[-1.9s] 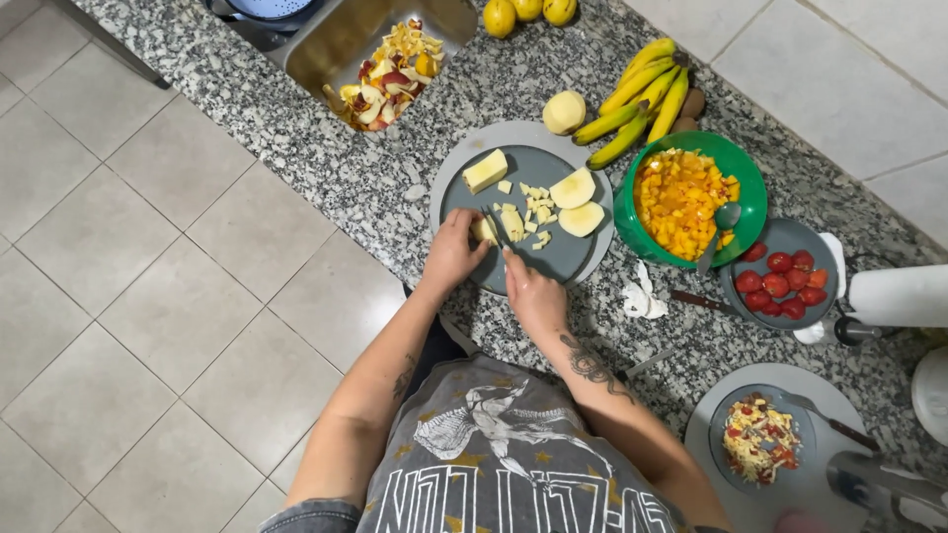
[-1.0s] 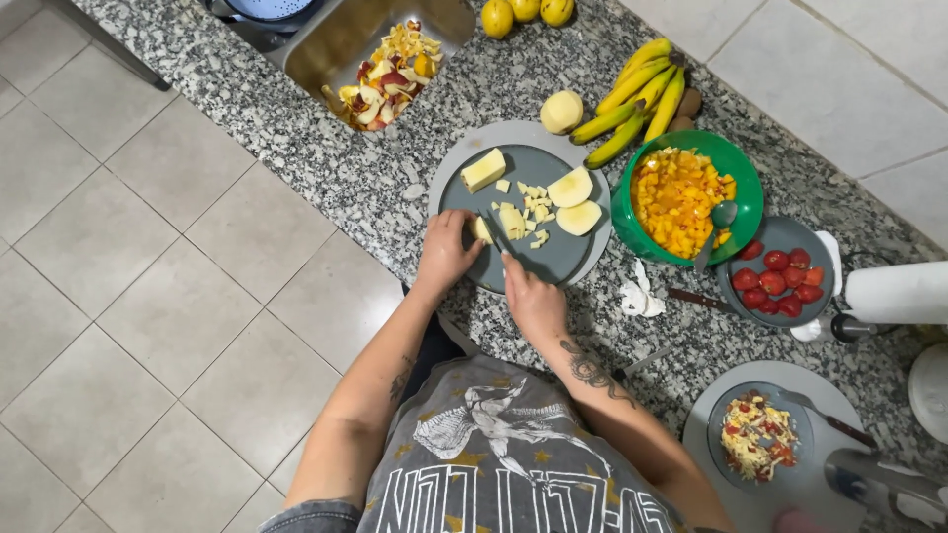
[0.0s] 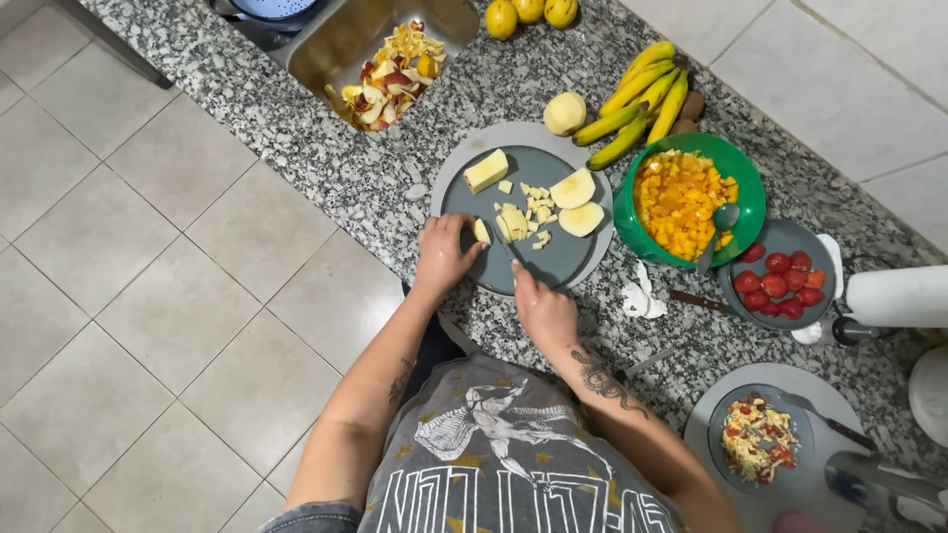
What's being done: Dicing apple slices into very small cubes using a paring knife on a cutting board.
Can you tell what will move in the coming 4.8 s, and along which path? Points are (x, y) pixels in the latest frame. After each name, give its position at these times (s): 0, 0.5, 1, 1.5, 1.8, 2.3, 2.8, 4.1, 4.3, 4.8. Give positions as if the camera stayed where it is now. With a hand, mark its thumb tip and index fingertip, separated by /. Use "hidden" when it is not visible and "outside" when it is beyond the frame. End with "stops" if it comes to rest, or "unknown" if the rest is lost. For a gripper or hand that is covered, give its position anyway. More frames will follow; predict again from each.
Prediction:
paring knife: (510, 253) (487, 241) (497, 249) (510, 266) (540, 268) (537, 263) (544, 260) (530, 267) (545, 265) (536, 258)
left hand: (481, 247)/(471, 222) (479, 246)/(469, 226) (476, 236)/(471, 212) (494, 255)/(503, 234) (474, 243)/(488, 214) (468, 247)/(464, 236) (470, 221)/(474, 219) (494, 225)/(503, 213) (496, 226)/(504, 212) (495, 238)/(495, 213)
right hand: (523, 288)/(518, 268) (500, 276)/(494, 253) (506, 282)/(505, 261) (521, 284)/(515, 272) (553, 291)/(547, 279) (543, 283)/(540, 266) (552, 285)/(549, 270) (541, 295)/(536, 282) (555, 295)/(550, 280) (546, 281)/(541, 268)

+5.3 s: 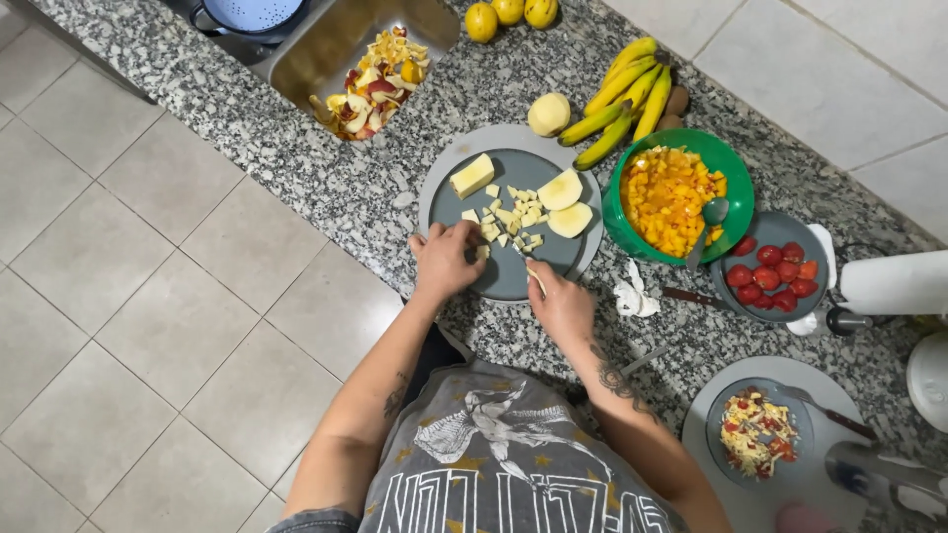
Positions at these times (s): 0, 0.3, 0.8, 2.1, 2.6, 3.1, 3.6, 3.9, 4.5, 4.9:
paring knife: (524, 259) (522, 261) (520, 259) (506, 251) (501, 249) (511, 258) (515, 275) (517, 264) (499, 254) (482, 246)
left hand: (481, 263)/(475, 237) (479, 238)/(479, 222) (492, 243)/(487, 216) (491, 245)/(481, 222) (488, 243)/(479, 223) (497, 259)/(502, 251) (450, 223)/(463, 208) (461, 224)/(458, 209) (466, 240)/(458, 222) (468, 237)/(458, 223)
right hand: (532, 284)/(530, 269) (532, 283)/(527, 271) (528, 281)/(525, 268) (514, 281)/(509, 262) (510, 280)/(505, 255) (521, 283)/(517, 266) (518, 298)/(514, 284) (526, 287)/(522, 273) (512, 286)/(503, 269) (496, 277)/(487, 254)

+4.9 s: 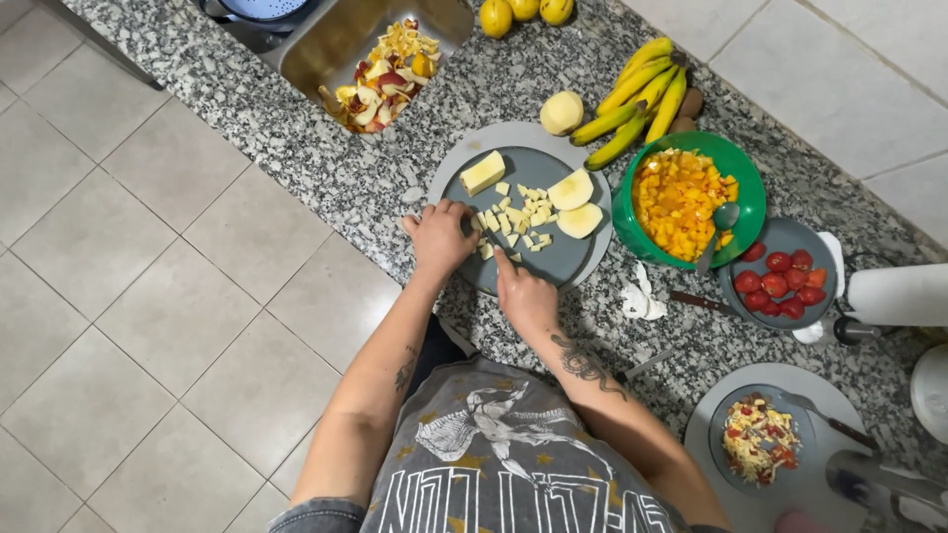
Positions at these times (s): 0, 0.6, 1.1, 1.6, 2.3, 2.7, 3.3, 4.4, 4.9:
paring knife: (492, 243) (524, 260) (558, 267) (547, 267) (564, 258) (568, 261) (568, 262) (531, 269) (541, 268)
left hand: (478, 233)/(468, 219) (447, 233)/(445, 219) (480, 258)/(470, 227) (506, 239)/(515, 209) (500, 239)/(507, 221) (505, 237)/(505, 231) (537, 240)/(532, 220) (469, 219)/(470, 210) (496, 235)/(500, 230)
right hand: (505, 275)/(497, 251) (528, 293)/(522, 270) (564, 297)/(560, 276) (560, 297)/(552, 281) (571, 288)/(567, 270) (578, 291)/(574, 272) (577, 293)/(574, 272) (542, 298)/(534, 279) (549, 297)/(544, 279)

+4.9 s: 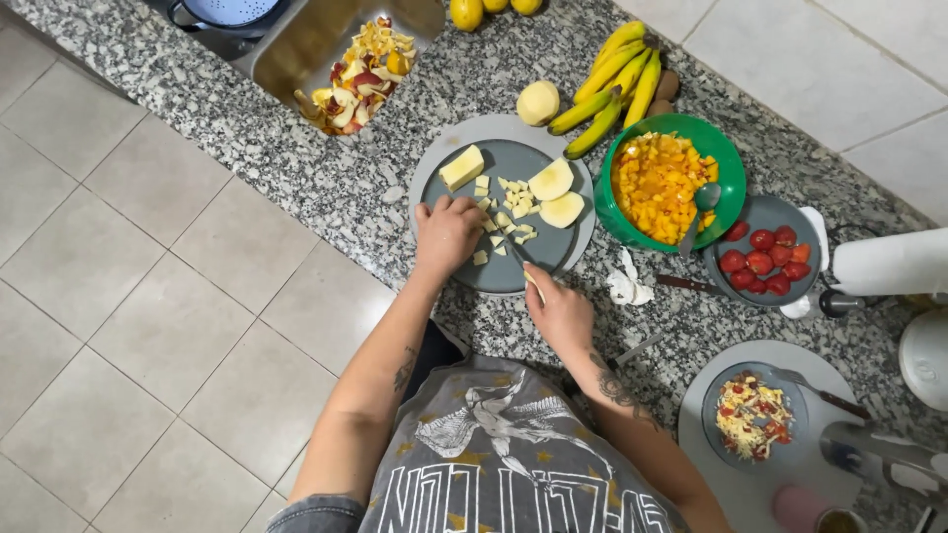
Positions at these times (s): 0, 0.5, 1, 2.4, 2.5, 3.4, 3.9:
paring knife: (521, 259) (514, 255) (527, 248) (498, 232) (501, 237) (514, 212) (505, 210)
left hand: (476, 228)/(480, 223) (483, 238)/(481, 227) (482, 210)/(477, 200) (479, 214)/(471, 208) (477, 212)/(469, 204) (486, 202)/(481, 184) (485, 197)/(477, 189)
right hand: (531, 287)/(526, 270) (525, 281)/(520, 265) (534, 284)/(530, 263) (507, 258)/(501, 239) (511, 268)/(506, 249) (527, 241)/(521, 223) (517, 239)/(510, 220)

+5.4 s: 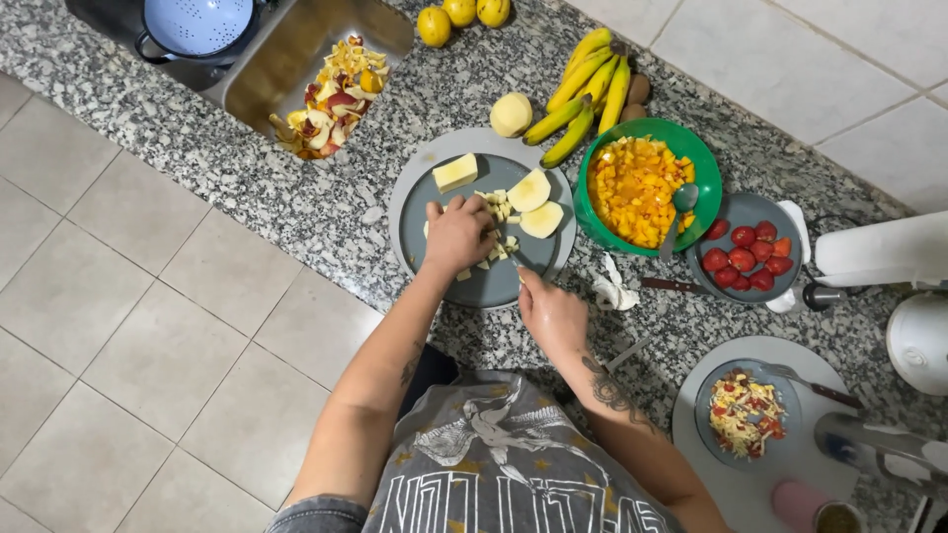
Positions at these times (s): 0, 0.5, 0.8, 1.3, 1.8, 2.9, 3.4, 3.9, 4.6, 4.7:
paring knife: (515, 262) (509, 258) (533, 260) (526, 247) (527, 281) (493, 287) (507, 290) (495, 274) (480, 275) (492, 266)
large rounded peeled apple piece: (529, 191) (529, 191) (529, 191) (529, 191) (529, 191) (529, 191) (529, 191) (529, 191) (490, 176) (463, 196)
pile of diced apple cubes: (496, 227) (496, 224) (496, 250) (467, 239) (474, 231) (474, 231) (486, 229) stops
left hand: (488, 240)/(485, 231) (486, 236)/(482, 232) (498, 226)/(501, 215) (508, 216)/(502, 219) (432, 266)/(406, 219) (461, 273)/(456, 264) (456, 227)/(455, 213) (459, 196)/(489, 155) (485, 182)/(486, 154) (458, 205)/(460, 177)
right hand: (527, 289)/(522, 274) (517, 291)/(513, 271) (538, 293)/(536, 273) (533, 277)/(531, 256) (545, 312)/(533, 293) (509, 314)/(499, 302) (518, 323)/(508, 306) (509, 303)/(496, 286) (492, 300)/(478, 282) (505, 291)/(494, 273)

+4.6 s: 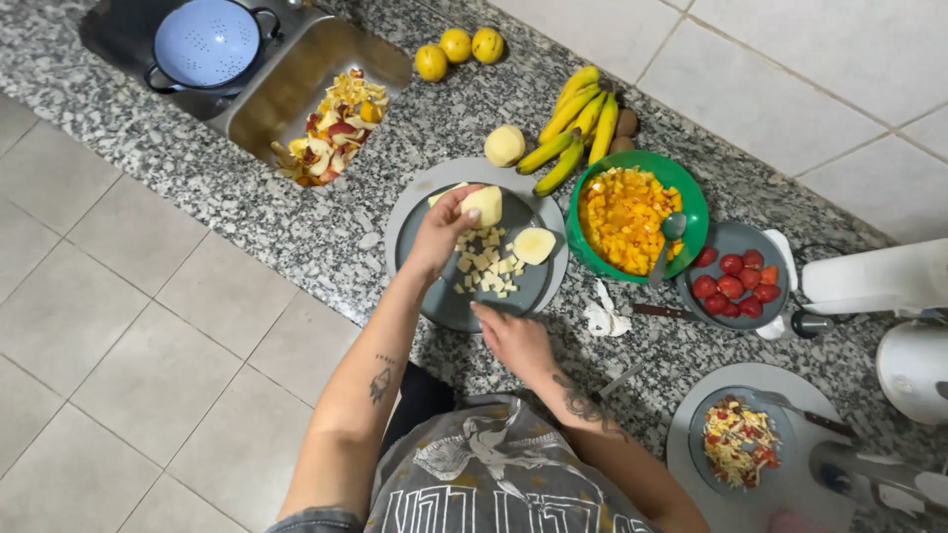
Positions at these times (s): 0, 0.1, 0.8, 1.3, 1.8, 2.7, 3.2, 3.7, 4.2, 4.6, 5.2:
paring knife: (471, 302) (483, 293) (509, 295) (474, 309) (470, 306) stops
large rounded peeled apple piece: (481, 206) (455, 225) (444, 283) (449, 296) stops
left hand: (477, 212)/(478, 185) (450, 234)/(452, 207) (444, 297)/(442, 264) (448, 311)/(456, 286) (442, 311)/(448, 288) stops
right hand: (482, 327)/(469, 309) (495, 318)/(485, 300) (526, 321)/(524, 312) (504, 332)/(487, 315) (499, 330)/(486, 318) (493, 327)/(483, 320) (492, 326)/(482, 319) (490, 327)/(484, 322) (488, 327)/(481, 320) (487, 327)/(478, 317) (485, 328)/(475, 328)

